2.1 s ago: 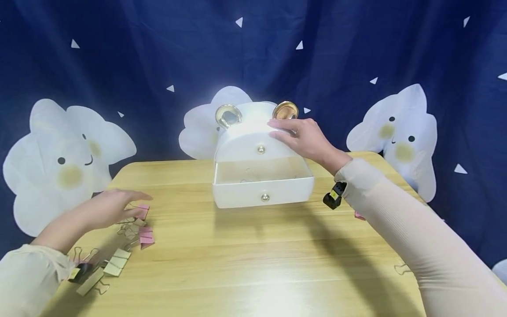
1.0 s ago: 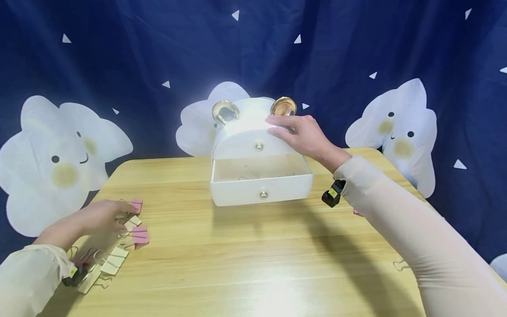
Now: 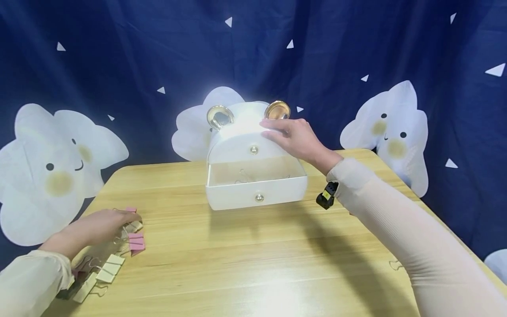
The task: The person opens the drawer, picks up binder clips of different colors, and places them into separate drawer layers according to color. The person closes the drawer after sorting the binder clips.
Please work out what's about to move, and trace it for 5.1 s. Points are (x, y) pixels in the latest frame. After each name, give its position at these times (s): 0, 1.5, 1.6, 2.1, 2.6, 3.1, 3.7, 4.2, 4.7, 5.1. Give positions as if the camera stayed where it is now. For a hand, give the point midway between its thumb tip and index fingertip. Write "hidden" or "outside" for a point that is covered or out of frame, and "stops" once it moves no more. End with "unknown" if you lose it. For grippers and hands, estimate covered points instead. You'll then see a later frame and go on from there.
small pale yellow binder clip: (133, 226) (185, 169) (192, 165) (217, 165) (235, 175) hidden hidden hidden hidden hidden
left hand: (125, 228) (184, 171) (191, 169) (218, 169) (231, 179) (239, 181) (207, 173) (170, 173) (138, 185) (118, 199)

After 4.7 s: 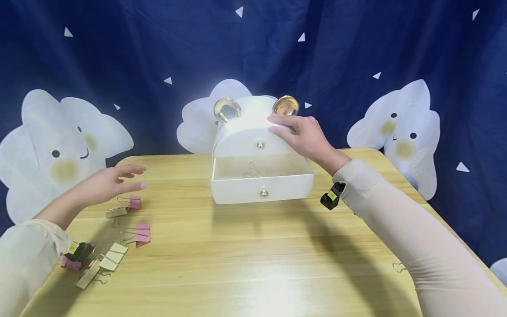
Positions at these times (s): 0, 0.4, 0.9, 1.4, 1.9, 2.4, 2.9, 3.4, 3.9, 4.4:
small pale yellow binder clip: (116, 212) (116, 212) (116, 212) (117, 210) (118, 209) (115, 195) (142, 180) (180, 161) (219, 156) (242, 168)
left hand: (143, 176) (123, 190) (115, 206) (124, 211) (117, 211) (116, 194) (142, 179) (180, 162) (217, 159) (240, 172)

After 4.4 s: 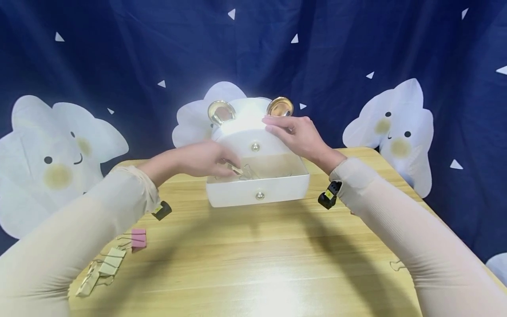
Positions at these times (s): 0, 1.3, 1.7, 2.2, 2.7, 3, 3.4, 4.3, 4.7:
large pale yellow binder clip: (89, 281) (89, 281) (89, 281) (89, 281) (89, 281) (89, 281) (91, 278) (101, 270) (100, 271)
large pale yellow binder clip: (112, 262) (112, 262) (112, 262) (112, 262) (112, 262) (112, 262) (112, 262) (121, 247) (122, 247)
left hand: (235, 174) (199, 177) (171, 188) (140, 208) (115, 240) (103, 259) (99, 277) (119, 251) (107, 254)

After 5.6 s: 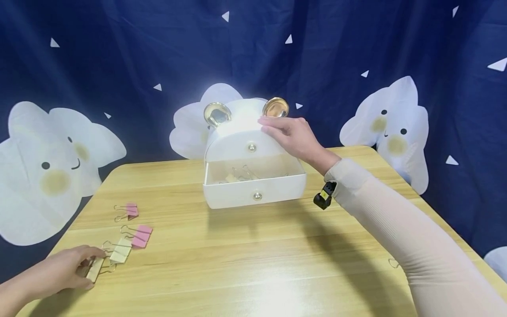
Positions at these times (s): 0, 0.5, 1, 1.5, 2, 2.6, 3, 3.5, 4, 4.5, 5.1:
large pale yellow binder clip: (95, 269) (102, 255) (113, 227) (142, 197) (179, 180) (212, 166) (234, 166) (251, 173) hidden hidden hidden
left hand: (98, 272) (103, 255) (115, 227) (143, 199) (180, 182) (213, 167) (233, 170) (249, 175) (236, 171) (192, 181) (140, 202)

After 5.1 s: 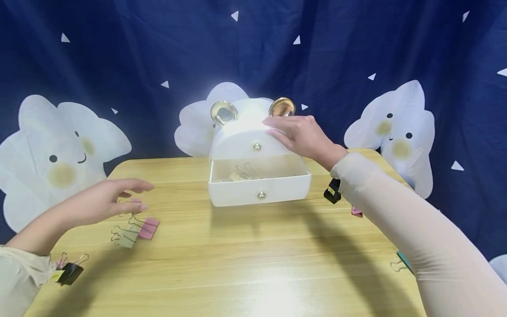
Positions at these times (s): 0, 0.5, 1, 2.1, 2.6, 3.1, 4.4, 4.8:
large pale yellow binder clip: (128, 236) (128, 236) (130, 234) (132, 222) (154, 200) (190, 176) (262, 171) hidden
left hand: (146, 197) (131, 224) (129, 235) (132, 223) (151, 203) (188, 179) (260, 171) (261, 171)

